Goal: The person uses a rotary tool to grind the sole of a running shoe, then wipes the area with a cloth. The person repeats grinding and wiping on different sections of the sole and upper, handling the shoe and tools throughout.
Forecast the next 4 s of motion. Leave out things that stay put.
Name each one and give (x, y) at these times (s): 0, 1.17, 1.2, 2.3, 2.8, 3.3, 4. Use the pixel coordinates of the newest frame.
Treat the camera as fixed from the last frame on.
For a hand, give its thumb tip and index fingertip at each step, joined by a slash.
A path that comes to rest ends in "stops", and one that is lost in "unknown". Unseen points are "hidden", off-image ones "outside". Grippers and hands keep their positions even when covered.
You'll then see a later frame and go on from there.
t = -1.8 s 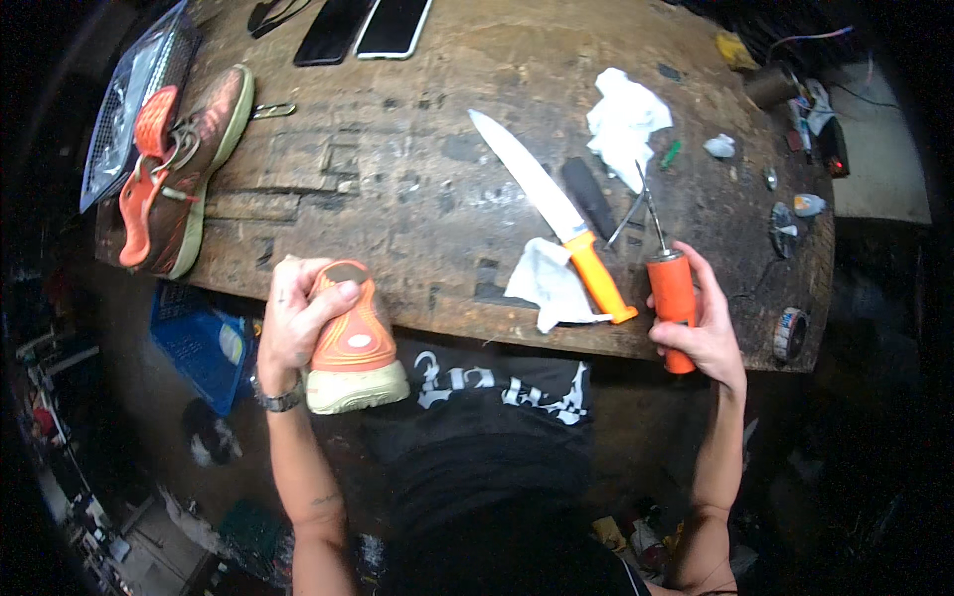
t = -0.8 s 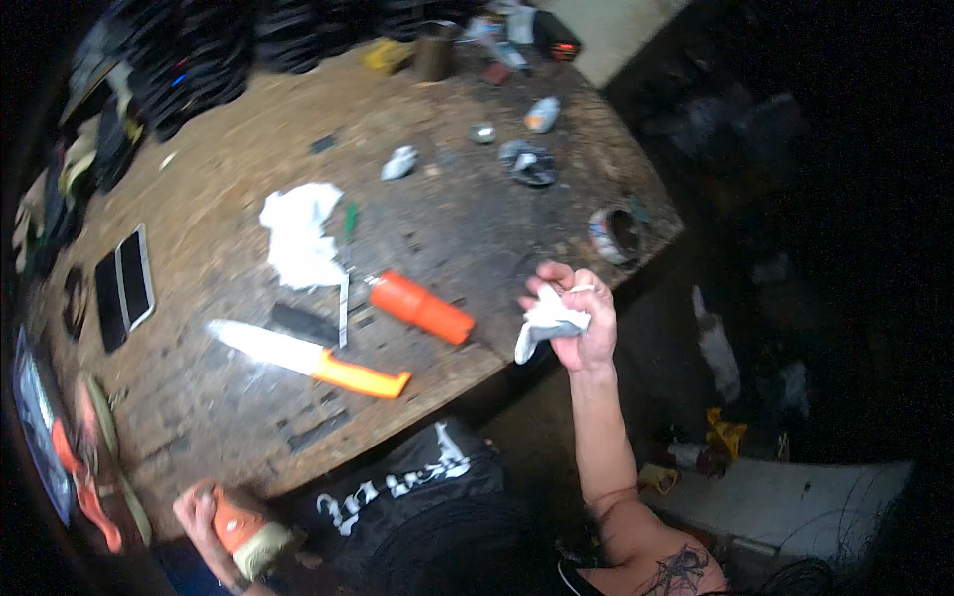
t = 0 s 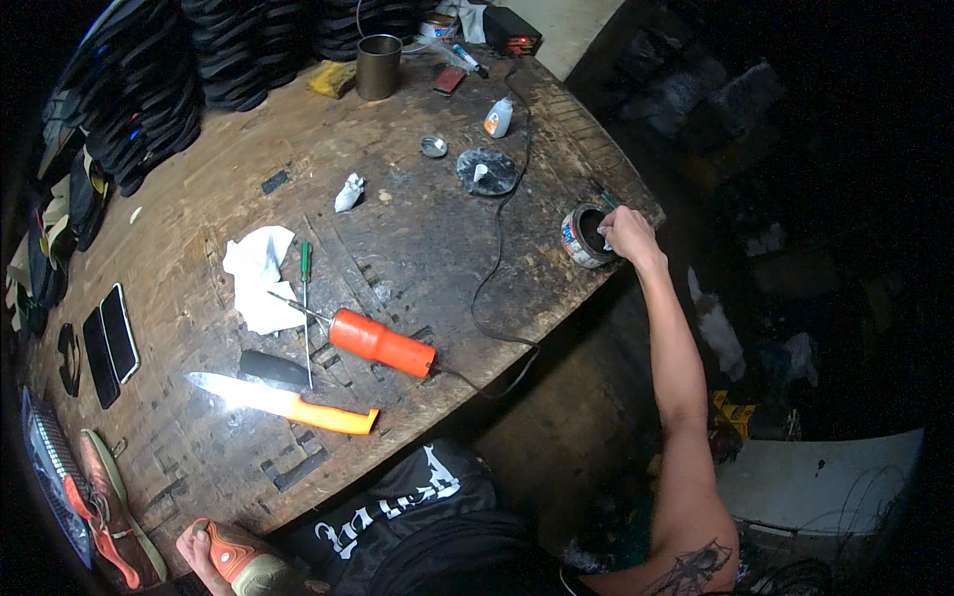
small white cloth: (607, 238) (269, 570) (268, 568) (286, 554) (279, 556) stops
left hand: (201, 535)/(193, 523) (227, 513)/(240, 516) (227, 513)/(240, 516) (225, 515)/(240, 523) stops
right hand: (605, 230)/(605, 228) (280, 574)/(261, 570) (281, 574)/(262, 569) (296, 559)/(280, 550) (290, 565)/(272, 562) stops

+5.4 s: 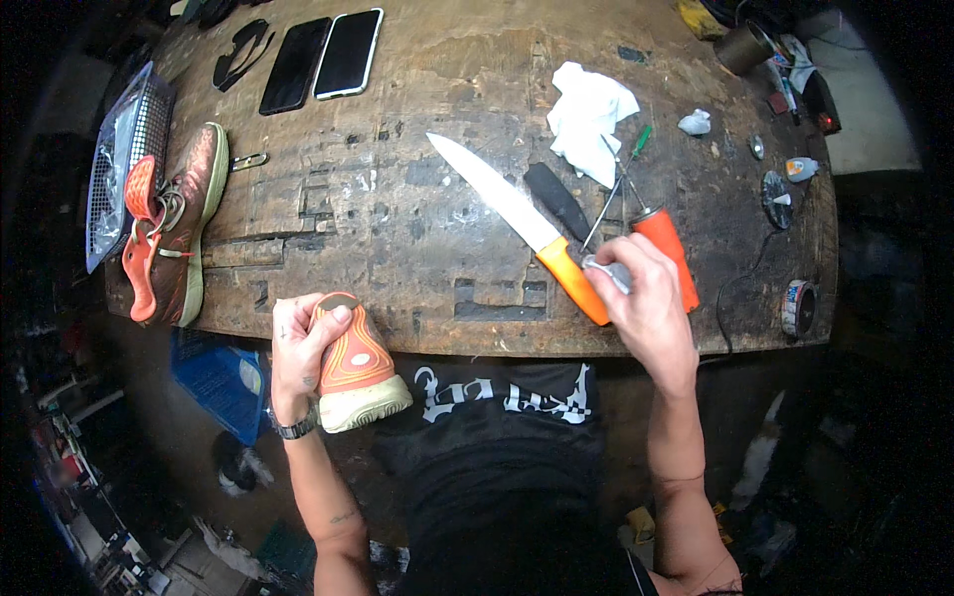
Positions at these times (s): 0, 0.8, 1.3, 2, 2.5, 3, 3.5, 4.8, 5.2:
orange rotary tool: (666, 247) (738, 281) (537, 401) (525, 370) (524, 364) (516, 370) (520, 365) (517, 369) (512, 371)
left hand: (345, 307)/(352, 319) (354, 309)/(360, 319) (354, 309)/(360, 317) (360, 308)/(364, 325) stops
right hand: (594, 272)/(604, 259) (721, 302)/(748, 217) (532, 423)/(531, 380) (498, 380)/(514, 358) (496, 375)/(512, 352) (490, 381)/(505, 359) (499, 376)/(512, 353) (495, 380)/(509, 357) (489, 383)/(502, 359)

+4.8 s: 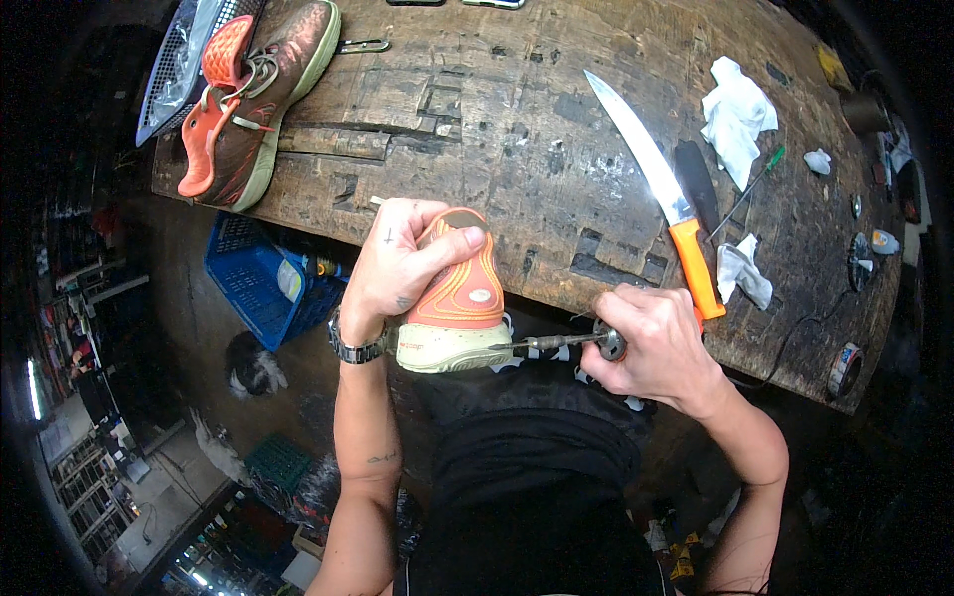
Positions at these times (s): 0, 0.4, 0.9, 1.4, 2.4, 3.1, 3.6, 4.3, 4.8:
orange running shoe with pale green sole: (459, 301) (457, 302) (459, 301) (458, 303) (462, 297) (484, 288) (482, 273) (452, 279) (468, 296)
orange rotary tool: (623, 341) (618, 341) (624, 343) (615, 343) (617, 343) (661, 352) (629, 348) (722, 336) (778, 282)
left hand: (481, 233)/(478, 250) (479, 236)/(476, 250) (480, 236)/(476, 252) (481, 237)/(478, 253) (484, 232)/(482, 248) (480, 178)/(427, 206) (488, 159)/(435, 190) (517, 155)/(448, 183) (552, 214)/(474, 206)
right hand: (591, 346)/(615, 325) (585, 347)/(608, 326) (590, 348)/(615, 330) (581, 349)/(604, 331) (585, 353)/(608, 334) (632, 356)/(655, 333) (606, 340)/(627, 336) (695, 361)/(727, 263) (769, 306)/(797, 256)

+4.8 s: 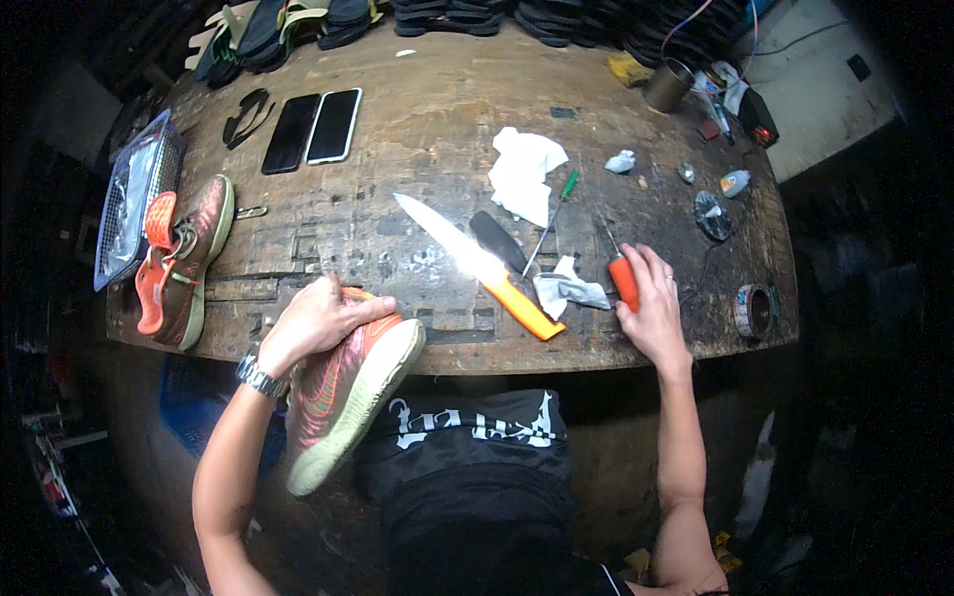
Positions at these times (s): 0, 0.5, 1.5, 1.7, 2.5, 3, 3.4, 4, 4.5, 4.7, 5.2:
orange running shoe with pale green sole: (353, 384) (377, 410) (375, 414) (389, 403) (397, 415) (398, 417) (401, 414) (402, 412) (401, 412) (400, 412) (406, 406)
small white cloth: (568, 289) (700, 321) (760, 332) (783, 342) (490, 375) (491, 377) (480, 407) (468, 422) (482, 396) (474, 403) (590, 287)
left hand: (391, 307)/(344, 319) (384, 330)/(351, 332) (385, 323)/(358, 322) (401, 351)/(363, 325) (419, 370)/(380, 312) (424, 369)/(385, 311) (423, 369)/(385, 310) (421, 369)/(384, 313) (413, 369)/(381, 313) (414, 369)/(381, 311) (406, 370)/(377, 313)
right hand: (624, 304)/(627, 249) (725, 325)/(721, 334) (763, 319)/(763, 316) (795, 313)/(791, 309) (468, 357)/(462, 342) (464, 367)/(470, 359) (451, 391)/(457, 387) (447, 397)/(452, 394) (449, 383)/(455, 377) (452, 373)/(456, 367) (644, 267)/(656, 242)

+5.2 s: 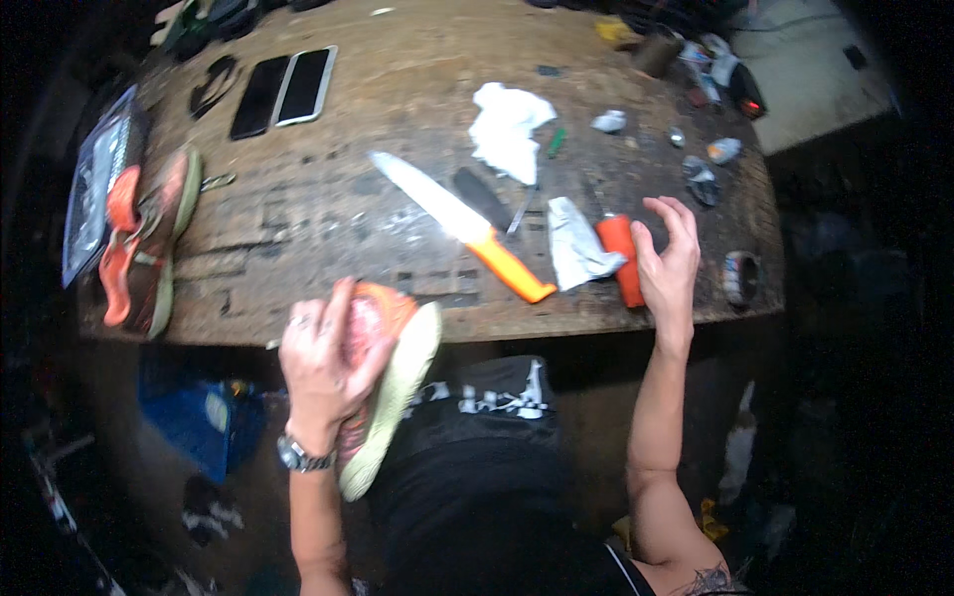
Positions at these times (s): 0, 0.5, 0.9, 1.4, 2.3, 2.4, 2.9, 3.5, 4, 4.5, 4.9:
orange running shoe with pale green sole: (388, 380) (406, 364) (398, 363) (381, 358) (388, 358) stops
orange rotary tool: (620, 256) (628, 255) (704, 257) (552, 330) (484, 206) (484, 207) (514, 242) (525, 256) (535, 272) (544, 287) (553, 294)
left hand: (385, 340)/(351, 279) (439, 385)/(413, 303) (412, 384)/(400, 308) (391, 378)/(375, 306) (396, 388)/(382, 315) (396, 389)/(382, 314) (392, 383)/(384, 318) (394, 382)/(384, 317) stops
right hand: (635, 227)/(647, 202) (627, 266)/(631, 207) (694, 264)/(702, 209) (554, 359)/(540, 312) (471, 268)/(470, 244) (474, 269)/(471, 245) (490, 294)/(491, 270) (499, 301)/(504, 281) (503, 310)/(510, 290) (509, 316)/(518, 300) (515, 324)/(525, 307)

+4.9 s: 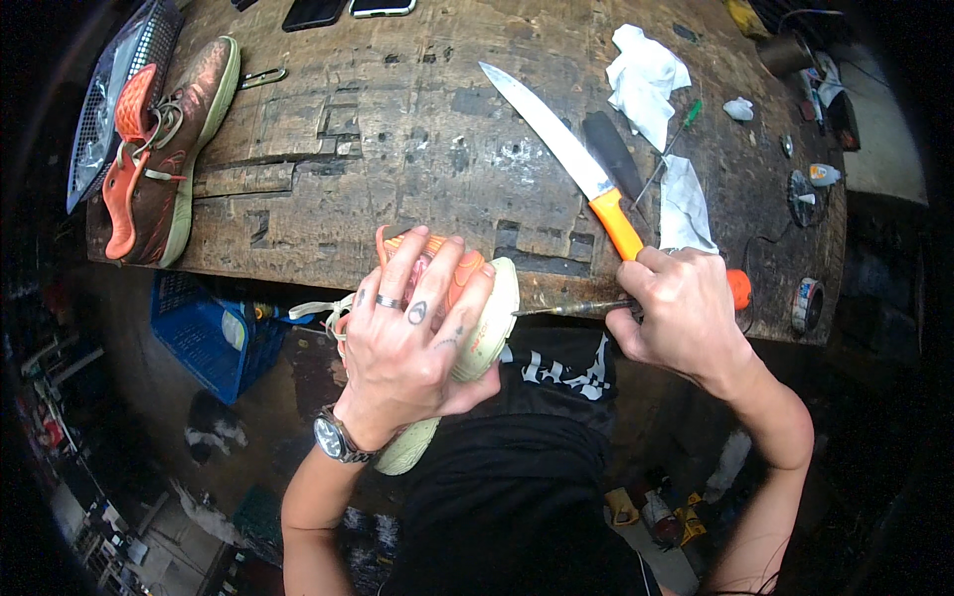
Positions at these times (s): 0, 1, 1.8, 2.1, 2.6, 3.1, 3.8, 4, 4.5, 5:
orange rotary tool: (689, 297) (695, 316) (689, 261) (648, 202) (626, 174) (616, 168) (628, 178) (617, 164) (610, 156) (605, 153)
right hand: (626, 309)/(643, 295) (624, 323)/(644, 310) (618, 294)/(632, 269) (600, 262)/(606, 230) (586, 243)/(593, 214) (583, 238)/(588, 213) (598, 248)/(596, 222) (586, 233)/(587, 204) (579, 229)/(580, 202) (583, 219)/(577, 193)

